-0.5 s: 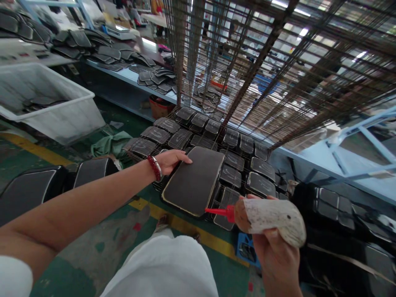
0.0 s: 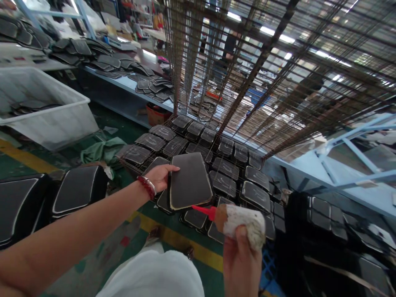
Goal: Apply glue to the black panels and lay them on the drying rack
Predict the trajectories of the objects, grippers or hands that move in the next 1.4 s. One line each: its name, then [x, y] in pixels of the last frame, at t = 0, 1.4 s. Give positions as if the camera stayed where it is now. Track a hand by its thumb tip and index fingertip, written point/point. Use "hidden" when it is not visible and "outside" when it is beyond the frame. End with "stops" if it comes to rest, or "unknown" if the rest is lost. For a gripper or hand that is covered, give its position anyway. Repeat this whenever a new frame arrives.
glue bottle with red nozzle: [238, 223] [248, 215]
black rounded panel: [189, 180] [192, 208]
left hand: [180, 172]/[183, 167] [190, 188]/[197, 182]
right hand: [244, 224]/[249, 214] [252, 220]/[264, 203]

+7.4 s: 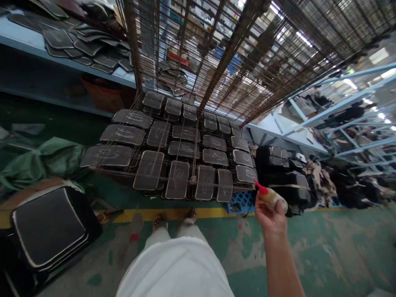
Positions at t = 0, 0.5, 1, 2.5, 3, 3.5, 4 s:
glue bottle with red nozzle: [272, 200] [264, 193] [285, 175] [314, 169] [313, 179] [299, 172] [282, 177]
black rounded panel: hidden hidden [108, 200] [241, 204] [233, 195] [231, 188] [222, 184]
right hand: [280, 198]/[271, 194] [273, 192]/[264, 189] [297, 173]/[289, 168] [328, 170]/[312, 154] [325, 179]/[312, 166] [306, 169]/[301, 165] [288, 175]/[284, 167]

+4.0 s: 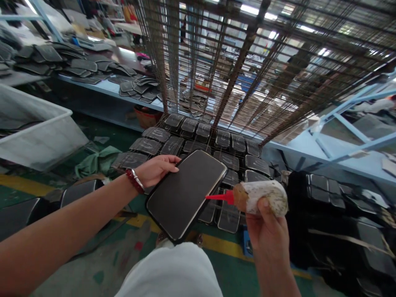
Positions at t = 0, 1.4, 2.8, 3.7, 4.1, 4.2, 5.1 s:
glue bottle with red nozzle: [258, 199] [262, 198] [219, 205] [216, 205] [231, 206] [256, 199] [283, 188]
black rounded panel: [186, 193] [188, 177] [173, 162] [198, 175] [179, 184] [178, 187] [180, 200]
left hand: [179, 172]/[183, 163] [168, 179]/[169, 172] [173, 177]/[170, 171] [152, 180]/[154, 167] [171, 182]/[181, 172] [166, 185]/[178, 176] [165, 194]/[178, 183]
right hand: [262, 197]/[265, 188] [263, 197]/[271, 188] [229, 202]/[219, 193] [225, 202]/[220, 185] [244, 202]/[235, 184] [268, 197]/[255, 179] [290, 186]/[291, 177]

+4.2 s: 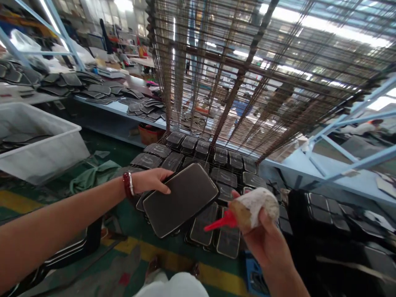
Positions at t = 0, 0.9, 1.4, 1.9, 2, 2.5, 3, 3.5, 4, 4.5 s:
glue bottle with red nozzle: [251, 210] [273, 199] [262, 208] [247, 217] [245, 219] [233, 226] [241, 227] [221, 207] [204, 217] [213, 219]
black rounded panel: [181, 199] [183, 211] [184, 212] [180, 210] [179, 209] [173, 201] [171, 190] [174, 204] [172, 212] [178, 211]
left hand: [170, 196]/[180, 189] [169, 204]/[181, 195] [177, 202]/[187, 192] [176, 196]/[185, 187] [176, 195]/[184, 187] [169, 187]/[178, 182] [161, 183]/[167, 179] [165, 197]/[167, 189] [167, 201]/[173, 191] [174, 199]/[181, 191]
right hand: [261, 208]/[250, 192] [278, 197]/[280, 190] [267, 206]/[269, 199] [250, 216]/[253, 201] [247, 218]/[251, 202] [234, 228]/[239, 207] [240, 227]/[248, 212] [224, 205]/[226, 199] [206, 217]/[217, 199] [217, 219]/[226, 202]

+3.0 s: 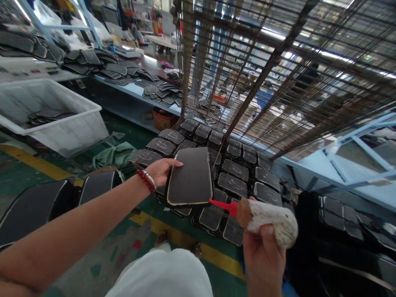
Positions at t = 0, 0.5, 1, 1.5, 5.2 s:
glue bottle with red nozzle: [265, 220] [245, 198] [227, 206] [235, 209] hidden
black rounded panel: [191, 176] [194, 189] [193, 196] [198, 196] hidden
black rounded panel: [31, 208] [31, 208] [31, 208] [31, 208] [16, 207]
left hand: [182, 168]/[187, 164] [186, 182]/[188, 174] [188, 186]/[193, 177] [194, 185]/[201, 177] outside
right hand: [266, 221]/[273, 208] [250, 198]/[250, 191] [231, 206]/[240, 191] [241, 209]/[248, 194] unknown

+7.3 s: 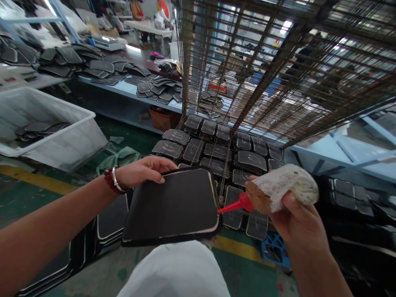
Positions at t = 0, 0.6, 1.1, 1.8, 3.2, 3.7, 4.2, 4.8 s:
glue bottle with red nozzle: [280, 190] [282, 189] [267, 197] [245, 215] [257, 214] [242, 214] [242, 202] [213, 198]
black rounded panel: [173, 206] [181, 203] [181, 204] [182, 195] [192, 178] hidden hidden [198, 167]
left hand: [165, 183]/[180, 174] [170, 181]/[179, 168] [173, 181]/[179, 168] [171, 176]/[176, 165] [174, 179]/[175, 173] unknown
right hand: [287, 190]/[280, 172] [288, 185]/[289, 178] [270, 194]/[272, 187] [248, 217]/[256, 196] [259, 215]/[268, 201] [244, 216]/[255, 201] [245, 202]/[254, 192] [223, 195]/[218, 188]

